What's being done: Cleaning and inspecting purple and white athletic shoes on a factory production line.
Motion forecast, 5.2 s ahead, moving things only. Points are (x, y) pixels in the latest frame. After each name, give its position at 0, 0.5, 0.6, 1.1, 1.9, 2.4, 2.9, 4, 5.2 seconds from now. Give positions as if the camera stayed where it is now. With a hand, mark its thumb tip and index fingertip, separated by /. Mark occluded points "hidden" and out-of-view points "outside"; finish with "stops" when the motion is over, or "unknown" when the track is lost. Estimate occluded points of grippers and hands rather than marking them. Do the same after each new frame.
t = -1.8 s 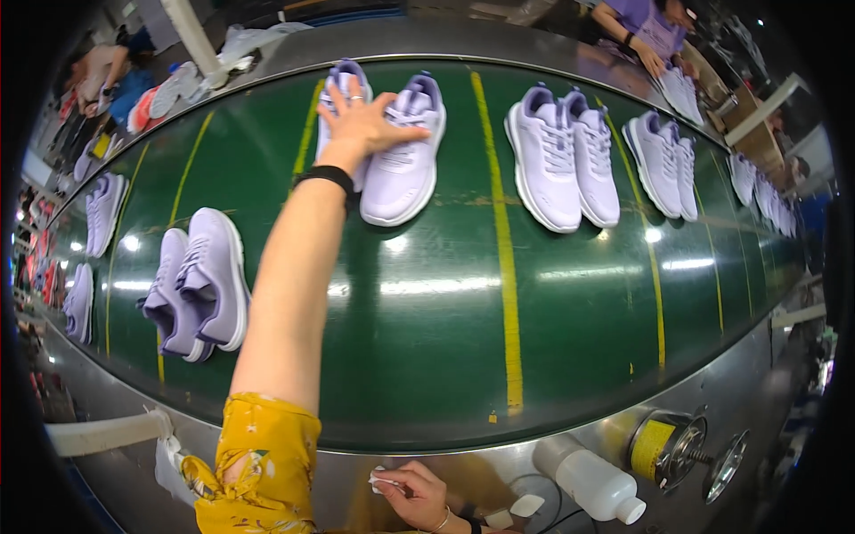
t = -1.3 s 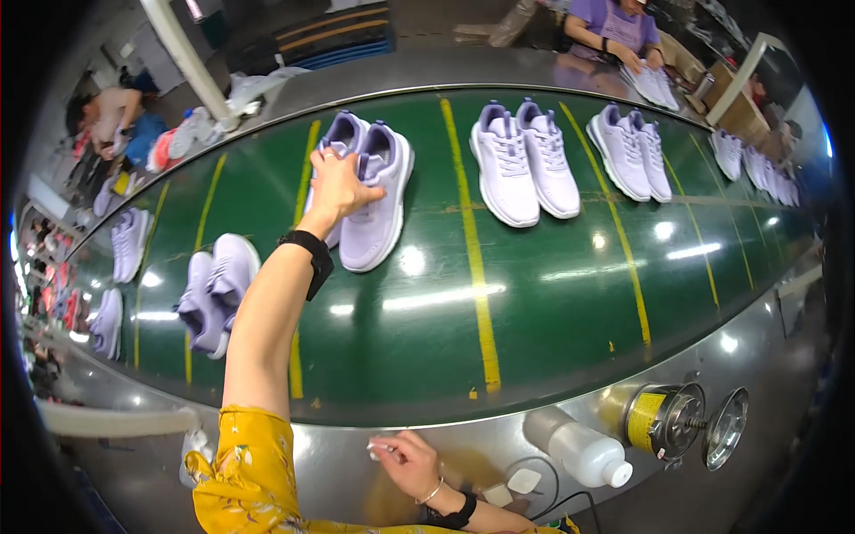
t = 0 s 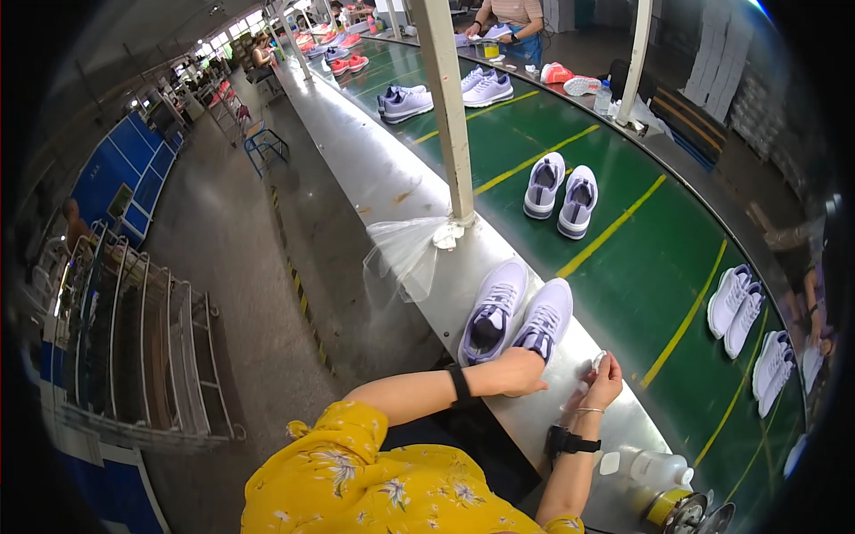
purple and white athletic shoe: (541, 328) (526, 370) (528, 373) (529, 375) (530, 377) (528, 376) (528, 378) (521, 413) (529, 424)
small white cleaning cloth: (600, 360) (573, 381) (567, 380) (559, 376) (574, 325) (571, 326) (571, 325) (555, 345) hidden
left hand: (541, 384)/(528, 375) (520, 418)/(513, 410) (521, 420)/(510, 413) (522, 423)/(512, 415) (521, 427)/(511, 418) (519, 428)/(508, 420) (515, 432)/(514, 422) (512, 461)/(518, 452) (516, 473)/(529, 457)
right hand: (608, 357)/(606, 354) (586, 381)/(581, 374) (578, 379)/(575, 372) (562, 377)/(569, 370) (577, 333)/(579, 325) (574, 332)/(576, 328) (574, 329)/(576, 325) (560, 359)/(557, 357) (546, 391)/(547, 388)

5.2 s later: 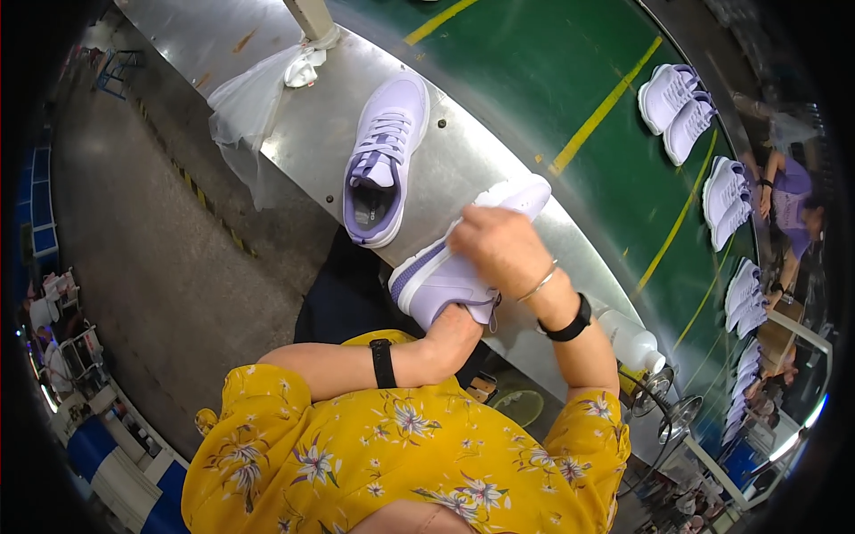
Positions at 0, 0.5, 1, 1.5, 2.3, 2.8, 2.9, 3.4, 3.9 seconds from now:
purple and white athletic shoe: (461, 260) (472, 254) (473, 218) (479, 206) (526, 211) (557, 250) (561, 261) (560, 277) (560, 277)
small white cleaning cloth: hidden (547, 174) (530, 217) (528, 236) (517, 325) (662, 372) (661, 370) (660, 368) (656, 360)
translucent white plastic bottle: (632, 342) (632, 342) (632, 342) (632, 342) (632, 342) (632, 342) (632, 342) (668, 402) (651, 394)
left hand: (460, 331)/(469, 309) (458, 339)/(463, 317) (475, 277)/(452, 277) (470, 209)/(473, 244) (527, 285)/(508, 274) (524, 314)/(533, 302) (511, 307)/(522, 302) (406, 247)/(403, 234) (396, 216)/(384, 200)
right hand: (467, 244)/(467, 241) (556, 183)/(557, 179) (536, 217)/(534, 212) (532, 244)/(538, 231) (515, 335)/(524, 332) (657, 376)/(667, 375) (655, 372)/(663, 372) (650, 366)/(658, 372) (642, 353)/(656, 365)

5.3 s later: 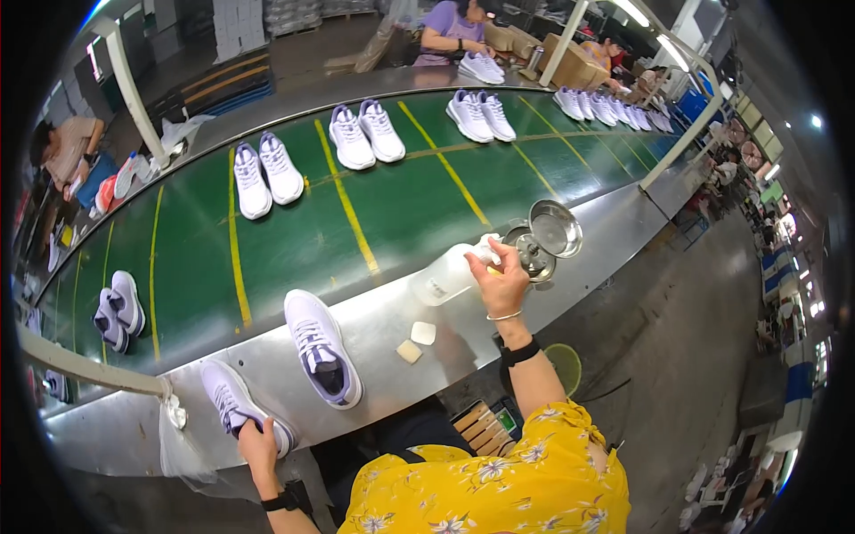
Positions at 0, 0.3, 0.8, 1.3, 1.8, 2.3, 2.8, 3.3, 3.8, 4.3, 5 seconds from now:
purple and white athletic shoe: (243, 406) (244, 403) (279, 435) (323, 458) (324, 457) stops
small white cleaning cloth: (489, 244) (473, 264) (473, 265) (308, 421) (281, 423) (264, 409) (272, 413) (259, 407) (259, 407) (306, 416) (297, 398)
translucent white plastic bottle: (449, 274) (456, 288) stops
left hand: (268, 421)/(257, 426) (271, 416)/(262, 429) (293, 459)/(295, 465) (338, 489)/(337, 486) (348, 489)/(349, 494) (351, 486)/(352, 489) (353, 490)/(350, 484) (356, 486)/(353, 481) (353, 486)/(351, 481) (350, 490)/(347, 485) (343, 485)/(342, 482)
right hand: (473, 254)/(492, 241) (459, 277)/(475, 262) (473, 268)/(476, 261) (318, 420)/(315, 414) (286, 428)/(284, 422) (268, 410)/(269, 407) (278, 417)/(274, 409) (262, 405)/(262, 402) (263, 405)/(262, 402) (313, 417)/(305, 412) (303, 399)/(298, 395)

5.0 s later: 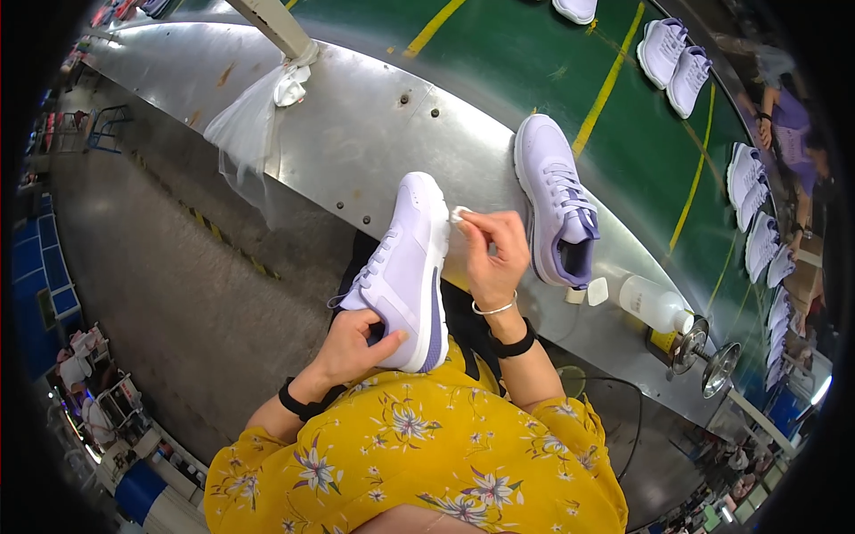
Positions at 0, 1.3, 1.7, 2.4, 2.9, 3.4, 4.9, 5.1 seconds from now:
purple and white athletic shoe: (406, 272) (412, 271) (413, 271) (411, 270) (393, 222) (392, 247) (422, 249) (415, 259)
small white cleaning cloth: (460, 215) (447, 235) (445, 239) (417, 171) (475, 172) (441, 175) hidden hidden
left hand: (403, 339)/(400, 329) (417, 348)/(418, 332) (418, 348)/(420, 329) (415, 345)/(416, 330) (368, 293)/(388, 267) (389, 300)/(404, 277) (405, 310)/(420, 291) (397, 315)/(412, 299)
right hand: (464, 222)/(466, 215) (449, 232)/(454, 226) (449, 236)/(455, 230) (424, 165)/(426, 162) (477, 174)/(474, 174) (440, 184)/(442, 179) (352, 268)/(352, 262) (392, 229)/(394, 224)

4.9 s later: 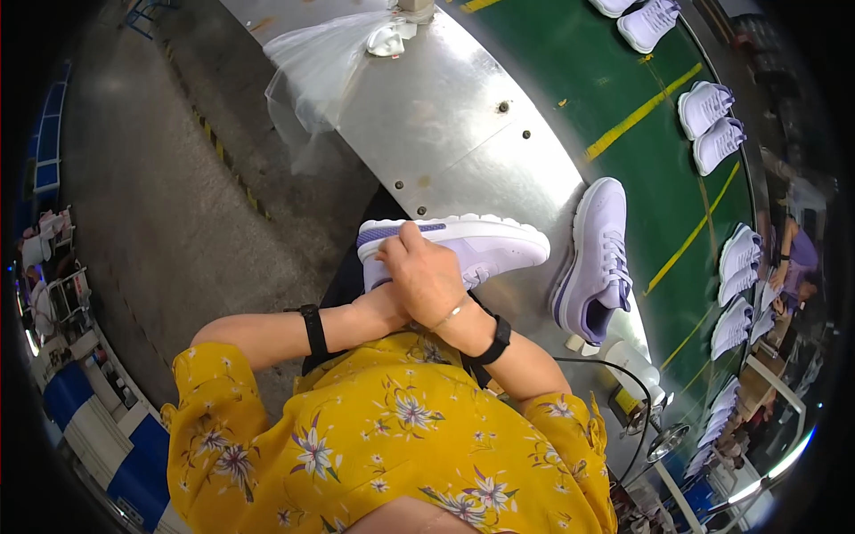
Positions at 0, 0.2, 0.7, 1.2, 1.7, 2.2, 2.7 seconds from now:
purple and white athletic shoe: (454, 254) (442, 260) (439, 256) (444, 255) (453, 241) (449, 177) (483, 181)
small white cleaning cloth: hidden hidden (459, 214) (538, 226) (532, 247) (514, 246) (544, 250)
left hand: (418, 309)/(440, 295) (408, 310)/(427, 299) (411, 309)/(428, 296) (420, 304)/(444, 284) (422, 295)/(446, 276) (443, 210)/(448, 206) (472, 183)/(490, 172)
right hand: (389, 260)/(393, 254) (453, 239)/(458, 236) (466, 222)/(471, 220) (544, 229)/(547, 229) (537, 240)/(532, 240) (521, 241)/(516, 240) (536, 252)/(551, 251)

